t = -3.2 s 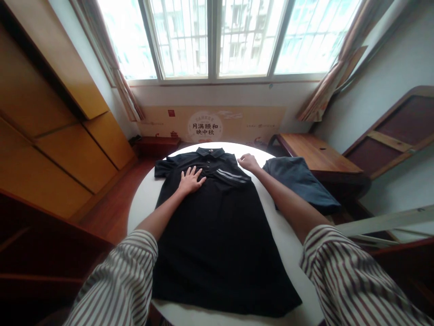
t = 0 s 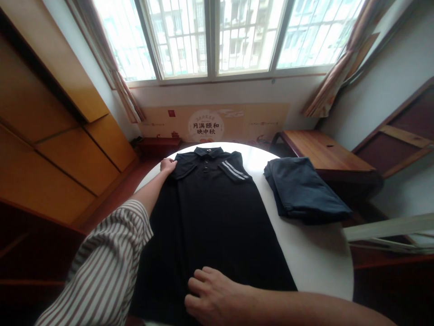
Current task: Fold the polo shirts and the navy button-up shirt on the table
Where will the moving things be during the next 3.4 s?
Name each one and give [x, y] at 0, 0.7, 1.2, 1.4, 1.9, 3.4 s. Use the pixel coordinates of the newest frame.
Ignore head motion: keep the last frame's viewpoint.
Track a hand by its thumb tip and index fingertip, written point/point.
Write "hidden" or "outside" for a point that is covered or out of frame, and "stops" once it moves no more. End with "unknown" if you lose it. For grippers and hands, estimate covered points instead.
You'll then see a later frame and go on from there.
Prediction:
black polo shirt: [209, 223] [209, 229] [208, 232] stops
left hand: [178, 162]/[176, 161] [151, 307]/[163, 298] [144, 305]/[154, 303] [132, 296]/[146, 296] [102, 307]/[118, 301] [167, 230]/[171, 212]
right hand: [189, 322]/[193, 306] [291, 324]/[267, 309] [299, 323]/[273, 311] [310, 314]/[278, 299] outside/[300, 320] [246, 265]/[235, 238]

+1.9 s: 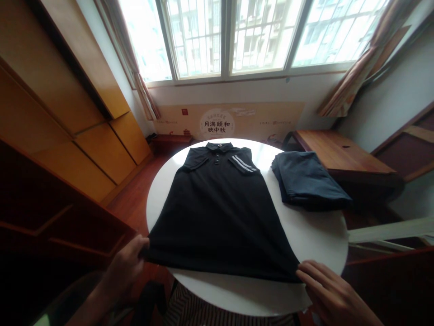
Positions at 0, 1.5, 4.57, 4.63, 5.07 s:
black polo shirt: [218, 208] [218, 213] [221, 181] stops
left hand: [137, 253]/[149, 251] [183, 208]/[187, 195] [184, 148]/[179, 157] [186, 150]/[181, 158] [192, 156]/[188, 155]
right hand: [313, 283]/[293, 277] [250, 238]/[242, 217] [262, 145]/[264, 148] [260, 147]/[262, 151] [259, 151]/[257, 154]

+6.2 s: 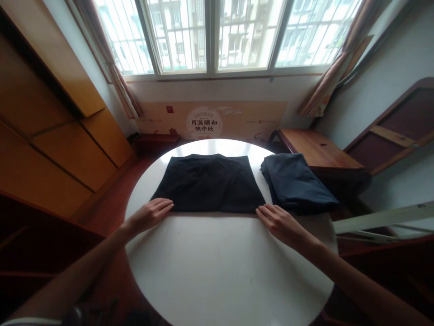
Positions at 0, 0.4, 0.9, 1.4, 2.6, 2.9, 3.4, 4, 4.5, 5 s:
black polo shirt: [209, 184] [210, 188] [213, 208] [214, 207] [214, 207] [214, 207] [209, 206] [209, 204] [203, 198] [210, 205]
left hand: [167, 212]/[175, 209] [149, 213]/[163, 209] [184, 225]/[188, 223] [192, 189]/[194, 178] [202, 171]/[203, 164] [212, 186]/[211, 187] [209, 242]/[220, 235] [211, 234]/[218, 226] [139, 235]/[144, 218] unknown
right hand: [266, 216]/[257, 214] [276, 218]/[273, 225] [250, 226]/[250, 225] [226, 183]/[228, 173] [209, 302]/[197, 258] [216, 250]/[212, 248] [214, 172]/[212, 168] [210, 174]/[213, 170] [248, 152]/[246, 136] [240, 164]/[240, 163]

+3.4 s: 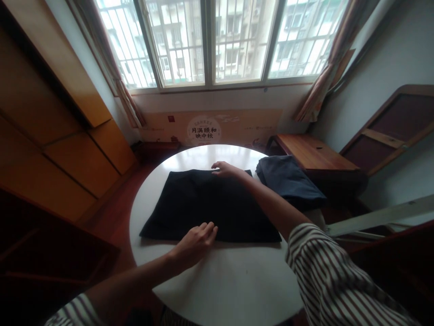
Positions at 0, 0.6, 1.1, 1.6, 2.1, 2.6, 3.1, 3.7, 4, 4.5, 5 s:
black polo shirt: [209, 205] [209, 203] [201, 191] [210, 203] [206, 210] [209, 209] [209, 211] [211, 211] [211, 210] [208, 171] [216, 217]
left hand: [208, 237]/[219, 231] [210, 229]/[217, 223] [147, 224]/[152, 208] unknown
right hand: [213, 174]/[211, 171] [209, 175]/[212, 172] [239, 152]/[237, 139] [236, 165]/[236, 164] [245, 208]/[230, 200] [248, 192]/[244, 189] [212, 194]/[207, 189] [226, 178]/[227, 176] [228, 183]/[228, 177] [241, 160]/[240, 157] [269, 235]/[256, 233]

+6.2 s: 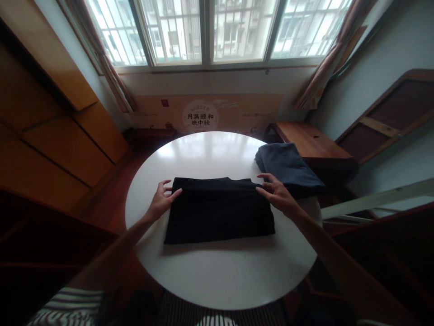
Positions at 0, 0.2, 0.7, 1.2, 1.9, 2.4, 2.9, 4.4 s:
left hand: [180, 189]/[171, 179] [183, 192]/[175, 182] [180, 191]/[174, 183] [198, 180]/[198, 182] [240, 239]/[232, 228] [239, 242]/[236, 240] [193, 202]/[190, 186] [212, 243]/[221, 216]
right hand: [255, 188]/[255, 178] [250, 184]/[251, 178] [251, 183]/[250, 179] [240, 235]/[232, 215] [237, 180]/[238, 176] [234, 177]/[231, 176] [233, 197]/[238, 183] [246, 222]/[244, 204]

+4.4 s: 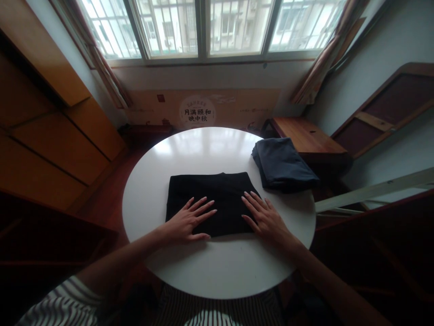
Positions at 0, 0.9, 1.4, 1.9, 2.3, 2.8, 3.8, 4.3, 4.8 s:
black polo shirt: [213, 204] [215, 205] [214, 203] [210, 205] [217, 196] [217, 205] [222, 207] [223, 213] [214, 216]
left hand: [209, 238]/[218, 211] [211, 180]/[212, 176] [219, 186]/[216, 181] [210, 180]/[215, 164] [218, 158]/[218, 154] [212, 178]/[214, 168] [228, 178]/[226, 181] [224, 182]/[227, 173] [210, 167]/[213, 164]
right hand: [243, 216]/[241, 198] [222, 234]/[217, 230] [219, 232]/[217, 232] [231, 219]/[216, 211] [251, 207]/[244, 187] [250, 217]/[232, 209] [214, 258]/[212, 216] [240, 205]/[245, 194] [237, 209]/[238, 207]

